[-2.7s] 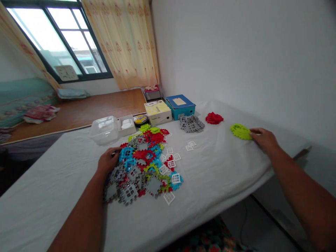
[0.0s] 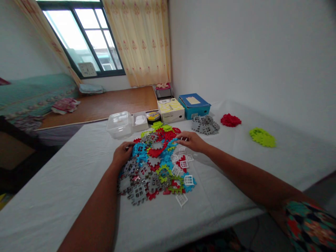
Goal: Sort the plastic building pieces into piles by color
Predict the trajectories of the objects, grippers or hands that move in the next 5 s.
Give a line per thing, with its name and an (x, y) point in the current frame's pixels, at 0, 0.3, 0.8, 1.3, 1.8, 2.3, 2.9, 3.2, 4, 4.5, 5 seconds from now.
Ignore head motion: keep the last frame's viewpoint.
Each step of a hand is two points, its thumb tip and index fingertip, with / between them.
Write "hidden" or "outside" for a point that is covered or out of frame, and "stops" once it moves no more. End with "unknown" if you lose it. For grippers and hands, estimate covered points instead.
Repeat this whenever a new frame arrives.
blue square frame piece: (172, 144) (205, 131) (232, 146) (233, 146) (233, 148) (233, 148) hidden hidden hidden hidden hidden
blue square frame piece: (189, 183) (189, 183) (189, 183) (189, 183) (184, 177) (179, 164) (232, 145) stops
red building piece: hidden hidden (182, 160) (182, 160) (182, 160) (182, 160) (182, 160) (182, 160) (177, 155) (221, 117) (223, 120)
right hand: (177, 143)/(175, 142) (208, 130)/(208, 129) (235, 143)/(234, 140) (213, 152)/(209, 145) (189, 184)/(180, 175) (183, 163)/(180, 159) (227, 147)/(227, 147) (196, 153)/(192, 151) (179, 158)/(173, 157) (220, 117)/(216, 116) (218, 115)/(219, 111)

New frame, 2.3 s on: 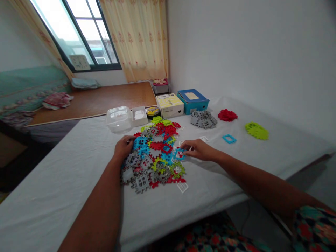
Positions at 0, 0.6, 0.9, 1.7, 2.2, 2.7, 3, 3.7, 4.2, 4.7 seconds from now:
blue square frame piece: (179, 155) (228, 138) stops
red building piece: (182, 151) (182, 151) (182, 151) (177, 146) (218, 112) (220, 114) hidden hidden hidden hidden
red building piece: hidden hidden hidden hidden hidden hidden hidden (177, 131) (226, 113) (227, 113)
right hand: (182, 154)/(180, 151) (224, 140)/(223, 139) (194, 145)/(190, 143) (179, 150)/(173, 149) (217, 112)/(213, 111) (215, 110)/(216, 107) (184, 129)/(179, 125) (181, 133)/(178, 131) (228, 113)/(228, 113) (198, 126)/(196, 125)

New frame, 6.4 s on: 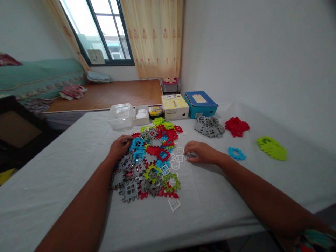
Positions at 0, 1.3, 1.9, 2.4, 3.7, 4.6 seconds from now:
white window insert: (180, 150) (184, 152) (198, 149) hidden hidden hidden
white window insert: (175, 165) (175, 165) (175, 165) (175, 165) (175, 165) (185, 155)
right hand: (189, 160)/(186, 157) (185, 156)/(181, 155) (200, 147)/(194, 147) (181, 166)/(176, 160) (181, 171)/(175, 163) (187, 157)/(186, 157)

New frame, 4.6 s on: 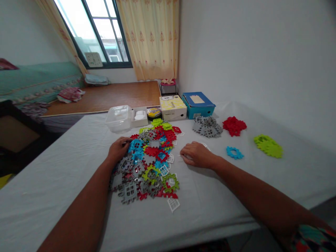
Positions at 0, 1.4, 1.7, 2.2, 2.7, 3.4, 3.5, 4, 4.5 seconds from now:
white window insert: hidden (182, 166) (182, 165) (182, 163) (194, 146) hidden hidden hidden hidden
white window insert: (171, 159) (171, 159) (171, 159) (171, 159) (171, 159) (177, 157) (180, 152) hidden hidden
lime green square frame piece: (171, 183) (171, 183) (171, 183) (171, 183) (171, 183) (171, 183) (171, 183) (171, 183) (172, 152)
right hand: (185, 157)/(185, 157) (180, 161)/(178, 158) (180, 166)/(178, 163) (182, 165)/(179, 164) (192, 149)/(189, 147) (179, 158)/(176, 158) (183, 153)/(179, 153) (180, 180)/(173, 174) (178, 158)/(174, 156)

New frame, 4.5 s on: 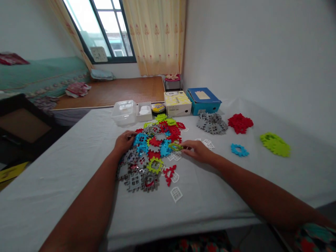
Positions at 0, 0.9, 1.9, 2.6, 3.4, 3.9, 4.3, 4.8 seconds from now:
lime green square frame piece: (176, 146) (168, 147) (168, 147) (168, 147) (188, 135) (271, 138) (266, 141) hidden
red square frame piece: hidden (181, 142) (214, 118) (233, 123) hidden hidden hidden hidden
right hand: (181, 152)/(177, 150) (196, 144)/(193, 143) (219, 119)/(220, 117) (191, 139)/(187, 135) (192, 136)/(190, 131) (276, 135)/(277, 135) (208, 138)/(205, 135) (180, 148)/(175, 144)

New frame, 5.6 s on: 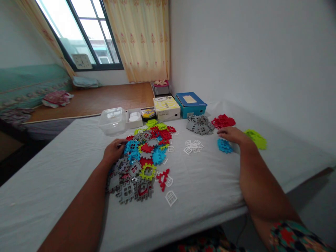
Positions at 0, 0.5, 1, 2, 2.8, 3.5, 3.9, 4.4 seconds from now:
blue solid square tile: hidden hidden (165, 156) (187, 139) (222, 143) hidden hidden hidden
blue solid square tile: hidden hidden hidden (172, 160) (169, 160) (206, 134) (221, 144) (221, 144)
right hand: (217, 134)/(216, 135) (167, 163)/(158, 157) (172, 163)/(171, 160) (188, 145)/(185, 135) (173, 168)/(168, 161) (207, 130)/(205, 130) (218, 134)/(221, 138) (178, 151)/(173, 148)

